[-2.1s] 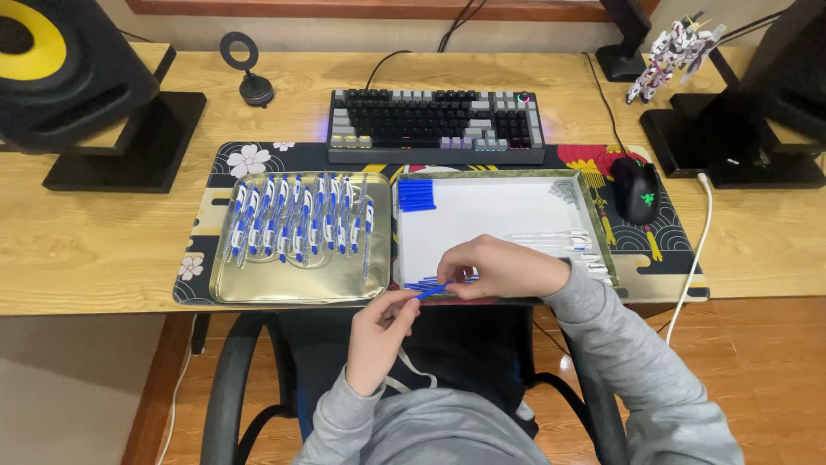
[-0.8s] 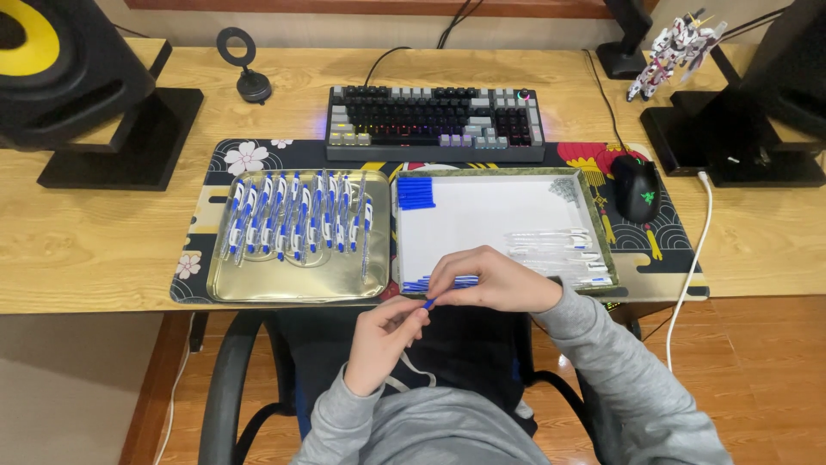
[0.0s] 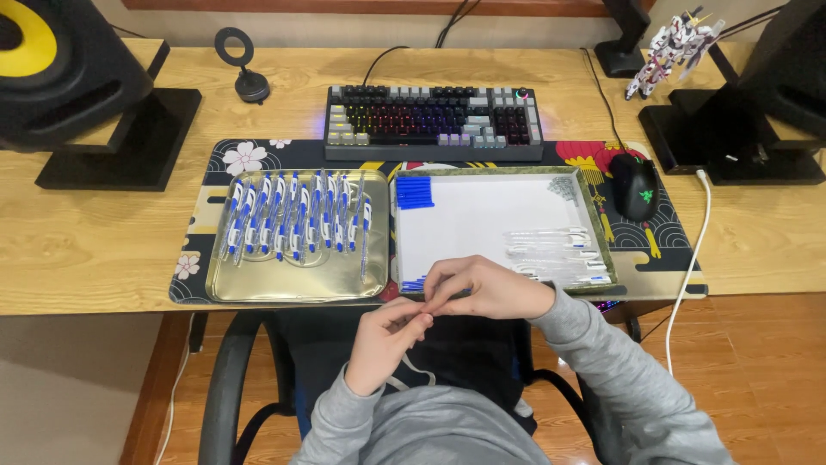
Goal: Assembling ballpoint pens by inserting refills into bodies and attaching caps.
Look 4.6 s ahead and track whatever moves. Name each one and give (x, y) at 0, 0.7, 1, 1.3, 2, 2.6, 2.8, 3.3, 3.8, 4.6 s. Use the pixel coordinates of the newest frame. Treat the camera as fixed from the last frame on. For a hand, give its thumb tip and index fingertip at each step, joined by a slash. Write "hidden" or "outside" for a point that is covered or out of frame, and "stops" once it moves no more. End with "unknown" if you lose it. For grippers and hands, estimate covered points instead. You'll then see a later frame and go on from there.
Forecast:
blue and clear ballpoint pen: (403, 323) (392, 325) (387, 334) stops
black computer mouse: (634, 187) (634, 187) (634, 187) (627, 182) (623, 186) stops
left hand: (430, 317)/(435, 312) (410, 302)/(411, 304) (390, 293)/(392, 322) (385, 295)/(402, 313) (389, 294)/(382, 319) (398, 300)/(379, 324) (399, 300)/(378, 325) (399, 300)/(376, 327) (400, 301)/(377, 328) (378, 289)/(380, 329)
right hand: (434, 317)/(425, 317) (487, 234)/(472, 221) (599, 157)/(600, 140) (605, 173)/(630, 150) (611, 188)/(625, 160) (599, 186)/(608, 161) (599, 186)/(609, 162) stops

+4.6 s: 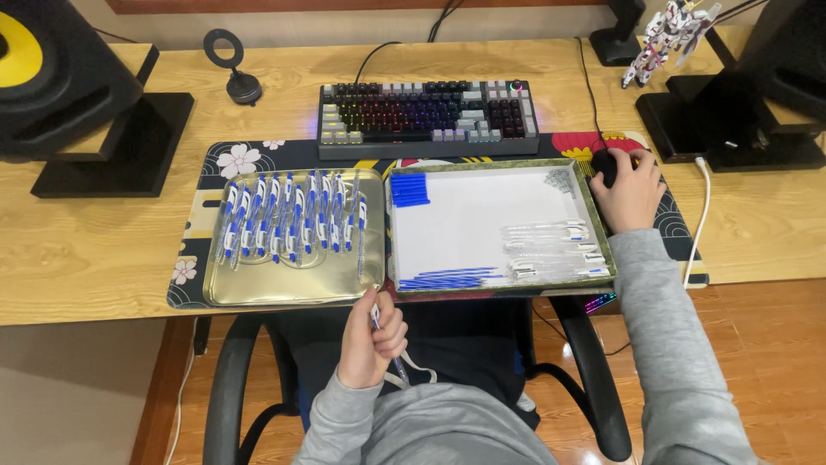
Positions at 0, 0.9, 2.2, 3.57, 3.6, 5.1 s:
left hand: (374, 288)/(377, 328) (383, 290)/(388, 314) (392, 296)/(375, 323) (398, 301)/(380, 325) (398, 301)/(380, 325) (390, 301)/(387, 335)

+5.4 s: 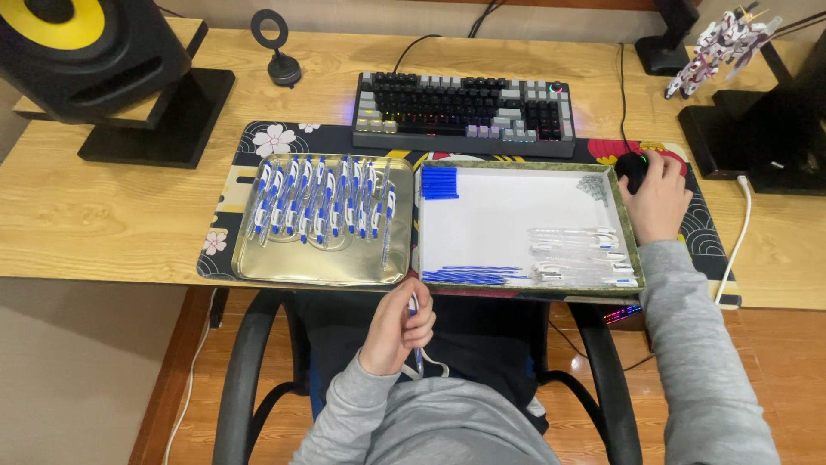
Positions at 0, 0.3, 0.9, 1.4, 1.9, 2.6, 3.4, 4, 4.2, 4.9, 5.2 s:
blue and clear ballpoint pen: (416, 329) (421, 327) (424, 320) (437, 315) (438, 316) (442, 317) (425, 288) (396, 233) (399, 227) (406, 215) (404, 213)
left hand: (415, 282)/(420, 308) (421, 287)/(444, 296) (429, 290)/(456, 284) (447, 308)/(455, 288) (445, 307)/(456, 282) (452, 314)/(460, 290) (425, 289)/(423, 292) (395, 243)/(394, 221) (401, 241)/(407, 221) (407, 231)/(410, 215) (403, 230)/(407, 217)

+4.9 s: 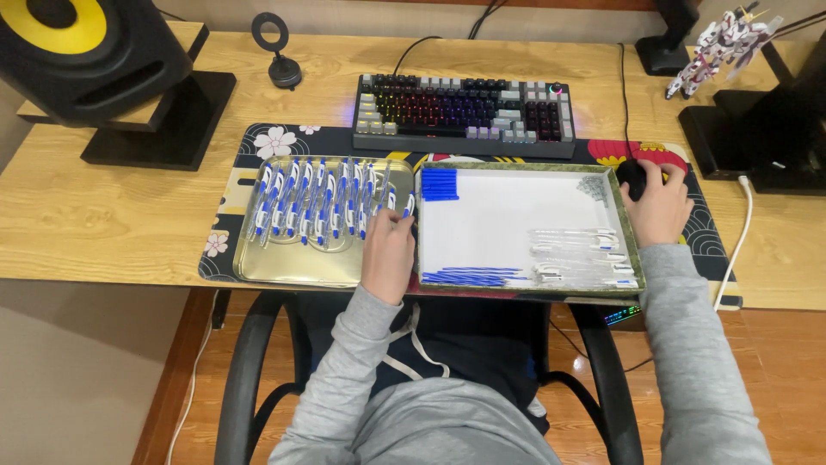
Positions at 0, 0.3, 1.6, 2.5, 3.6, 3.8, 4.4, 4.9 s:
blue and clear ballpoint pen: (405, 216) (403, 214) (389, 196) (390, 192) (389, 205) stops
bunch of blue refills: (471, 276) (471, 276) (471, 276) (471, 276) (471, 276) (471, 276) (471, 276) (490, 281)
left hand: (407, 232)/(409, 216) (402, 231)/(406, 217) (399, 209)/(394, 203) (399, 207)/(392, 193) (429, 239)/(424, 221) (430, 242)/(425, 223) (471, 263)/(467, 255) (503, 297)/(479, 283)

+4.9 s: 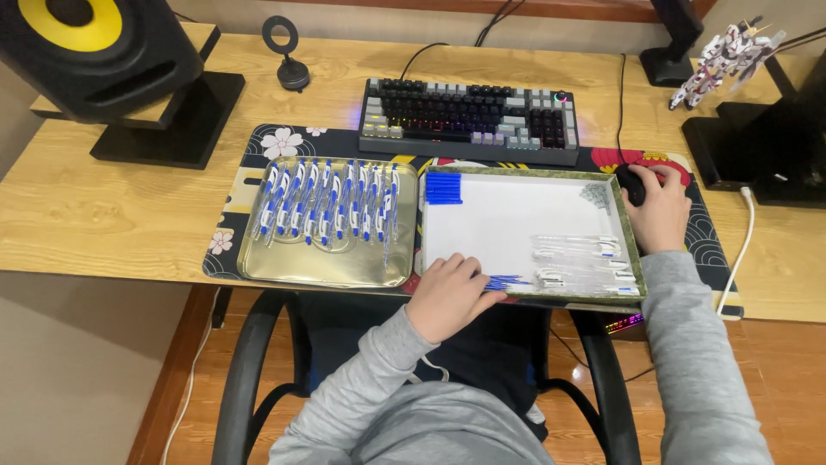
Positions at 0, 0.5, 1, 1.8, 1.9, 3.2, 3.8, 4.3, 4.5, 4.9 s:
black computer mouse: (639, 191) (640, 191) (639, 191) (640, 191) (650, 189) (681, 187) (673, 189) stops
bunch of blue refills: (493, 282) (502, 282) (504, 282) (490, 284) (489, 284) (487, 281) (444, 290) stops
left hand: (504, 299)/(481, 285) (500, 282)/(480, 284) (498, 286)/(474, 289) (490, 290)/(463, 289) (488, 290)/(462, 288) (482, 292)/(464, 285) (509, 339)/(510, 312) (531, 288)/(527, 265) (565, 262)/(551, 256) (592, 273)/(568, 278)
right hand: (622, 192)/(631, 168) (622, 192)/(631, 168) (622, 191)/(631, 168) (624, 190)/(634, 168) (635, 189)/(648, 167) (664, 185)/(683, 167) (657, 187)/(673, 168) stops

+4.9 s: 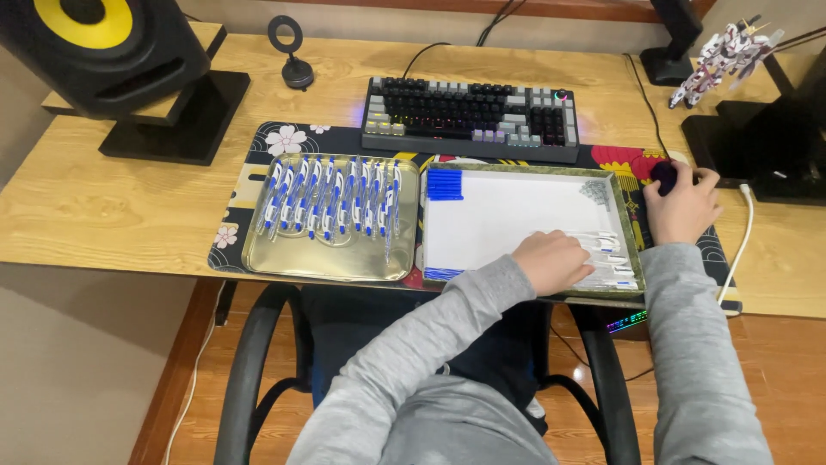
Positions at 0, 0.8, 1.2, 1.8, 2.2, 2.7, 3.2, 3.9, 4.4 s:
clear pen barrel with white clip: (587, 235) (589, 236) (585, 231) (585, 230) (610, 226) (611, 347) (432, 302) hidden hidden
left hand: (592, 268)/(568, 273) (547, 250)/(559, 260) (538, 247)/(554, 252) (539, 244)/(552, 251) (541, 242)/(566, 239) (564, 354)/(586, 342) (412, 315)/(419, 307) (406, 301)/(404, 281) (407, 295)/(398, 269)

